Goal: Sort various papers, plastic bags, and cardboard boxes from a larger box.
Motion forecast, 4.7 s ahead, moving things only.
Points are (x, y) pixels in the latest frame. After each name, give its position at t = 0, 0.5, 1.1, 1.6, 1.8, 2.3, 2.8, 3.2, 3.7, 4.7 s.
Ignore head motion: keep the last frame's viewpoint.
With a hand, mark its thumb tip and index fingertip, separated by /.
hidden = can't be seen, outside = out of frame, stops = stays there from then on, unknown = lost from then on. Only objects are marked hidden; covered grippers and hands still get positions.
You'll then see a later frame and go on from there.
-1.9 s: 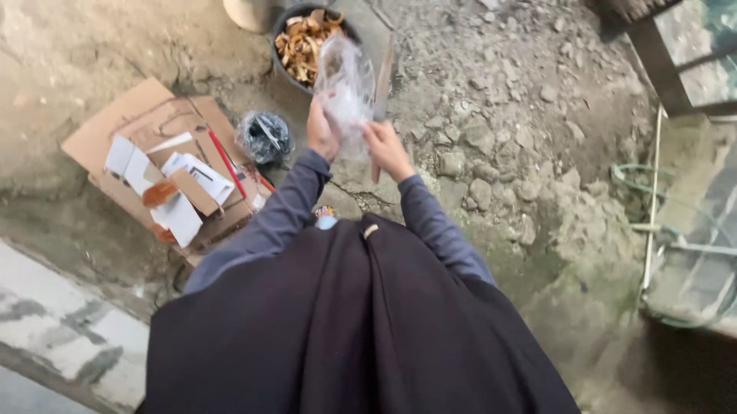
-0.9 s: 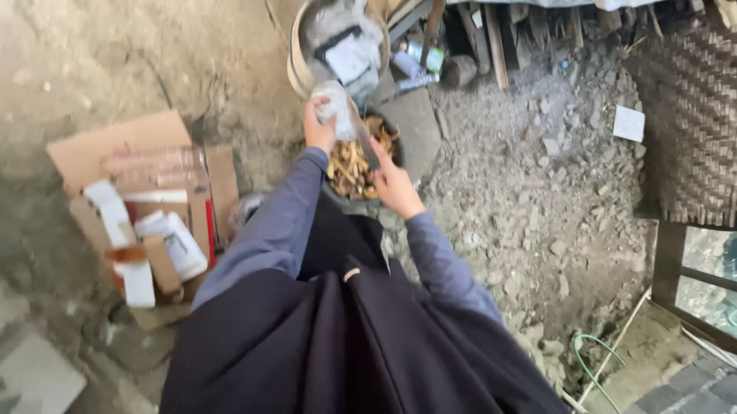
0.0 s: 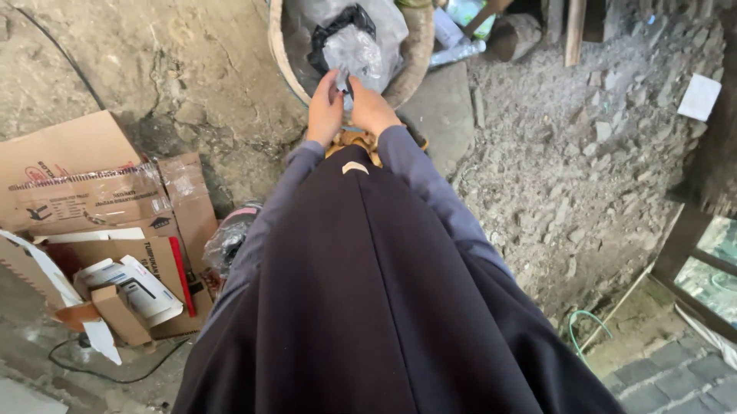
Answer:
clear plastic bag: (352, 58) (356, 56) (384, 81) (384, 81) (384, 81) hidden hidden hidden hidden hidden
long kitchen knife: (348, 90) (359, 112) (381, 152) (244, 315) outside outside outside outside outside outside
left hand: (342, 93)/(338, 68) (321, 114)/(322, 95) (335, 154)/(337, 140) (212, 354)/(196, 318) outside outside outside outside outside outside
right hand: (356, 102)/(351, 76) (353, 98)/(353, 73) (385, 187)/(391, 145) (290, 334)/(260, 298) outside outside outside outside outside outside

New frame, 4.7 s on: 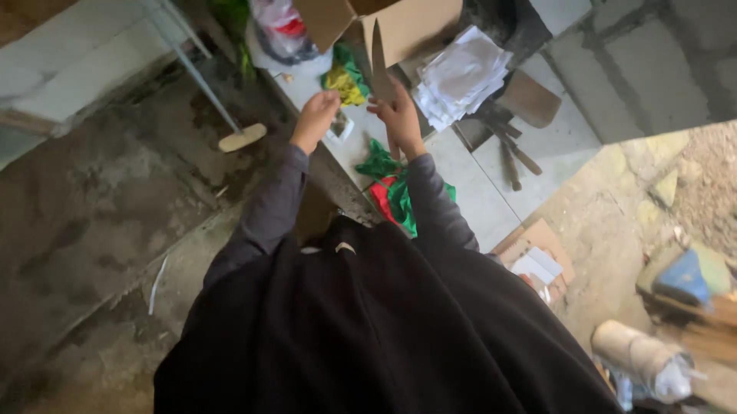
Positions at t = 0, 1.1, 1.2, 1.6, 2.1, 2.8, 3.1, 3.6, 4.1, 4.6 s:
long kitchen knife: (382, 83) (459, 39) (463, 37) (463, 18) outside outside outside (446, 52) (467, 102) (460, 120)
large brown cardboard box: (380, 21) outside outside outside outside outside (350, 21) (342, 23) outside outside
left hand: (337, 99)/(340, 95) (388, 31)/(392, 22) (386, 20)/(390, 9) outside outside (311, 16)/(325, 14) (291, 36)/(303, 35) outside (433, 105)/(449, 87) (427, 122)/(455, 109)
right hand: (379, 103)/(386, 73) (449, 55)/(467, 43) (455, 48)/(474, 37) (464, 3)/outside outside outside (397, 11)/outside (436, 66)/(454, 49) (454, 112)/(473, 102) (446, 126)/(465, 120)

